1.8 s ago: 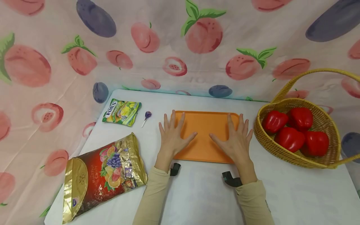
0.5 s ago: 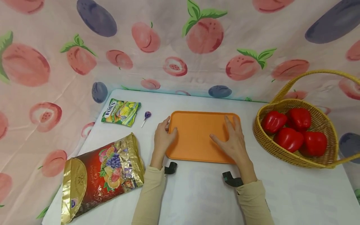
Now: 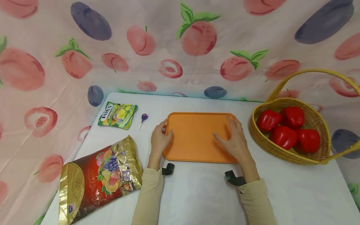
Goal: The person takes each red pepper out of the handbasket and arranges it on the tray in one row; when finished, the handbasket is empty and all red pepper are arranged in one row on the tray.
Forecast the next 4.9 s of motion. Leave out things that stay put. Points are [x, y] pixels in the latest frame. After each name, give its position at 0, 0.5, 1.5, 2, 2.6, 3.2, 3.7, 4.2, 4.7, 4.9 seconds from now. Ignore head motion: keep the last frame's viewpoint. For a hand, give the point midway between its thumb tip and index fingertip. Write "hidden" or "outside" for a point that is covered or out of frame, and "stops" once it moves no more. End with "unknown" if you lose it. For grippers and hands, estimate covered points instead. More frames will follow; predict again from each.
right hand: [222, 124] [230, 118] [261, 102] [269, 105] [269, 110] [270, 113] [271, 113] [272, 112] stops

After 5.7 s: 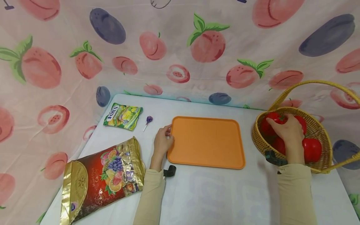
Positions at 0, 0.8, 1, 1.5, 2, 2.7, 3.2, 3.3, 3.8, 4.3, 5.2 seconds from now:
red bell pepper: [272, 123] [272, 124] [272, 123] [272, 122] [274, 120] [271, 117] [269, 115] [266, 114] [262, 113] [252, 114] [228, 115]
right hand: [277, 116] [278, 117] [278, 117] [277, 115] [278, 113] [275, 110] [273, 108] [271, 108] [266, 106] [254, 107] [230, 109]

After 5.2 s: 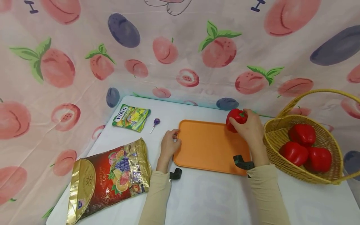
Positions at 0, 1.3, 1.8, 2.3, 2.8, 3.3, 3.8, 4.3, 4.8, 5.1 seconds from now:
red bell pepper: [236, 120] [204, 120] [194, 121] [192, 120] [190, 122] stops
right hand: [238, 114] [204, 116] [195, 118] [192, 119] [191, 120] [189, 121] [190, 121] [190, 120] [193, 118] [199, 117]

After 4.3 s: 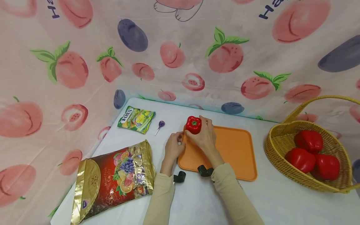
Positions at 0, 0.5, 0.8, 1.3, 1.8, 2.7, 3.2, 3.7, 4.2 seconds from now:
right hand: [195, 123] [198, 121] [204, 121] [216, 120] [230, 121] [262, 117] [280, 118] [299, 120] [307, 127]

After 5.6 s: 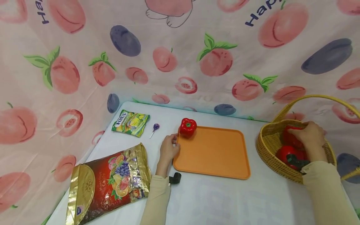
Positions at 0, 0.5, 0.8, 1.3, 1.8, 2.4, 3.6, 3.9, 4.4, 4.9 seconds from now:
red bell pepper: [292, 135] [294, 134] [295, 132] [289, 130] [283, 128] [261, 125] [218, 132] [213, 132] [208, 132] [206, 131]
right hand: [298, 128] [299, 125] [299, 123] [294, 123] [285, 120] [267, 120] [221, 130] [216, 131] [212, 131] [209, 131]

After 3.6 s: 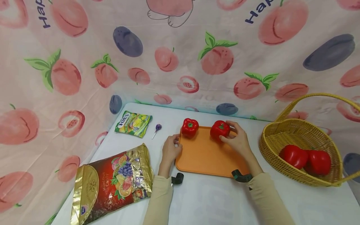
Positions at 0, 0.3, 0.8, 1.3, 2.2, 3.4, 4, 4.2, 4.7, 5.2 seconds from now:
red bell pepper: [220, 131] [215, 131] [211, 131] [208, 130] stops
right hand: [224, 129] [218, 130] [214, 130] [211, 130] [210, 130] [216, 128] [238, 124] [246, 123] [268, 122] [282, 125]

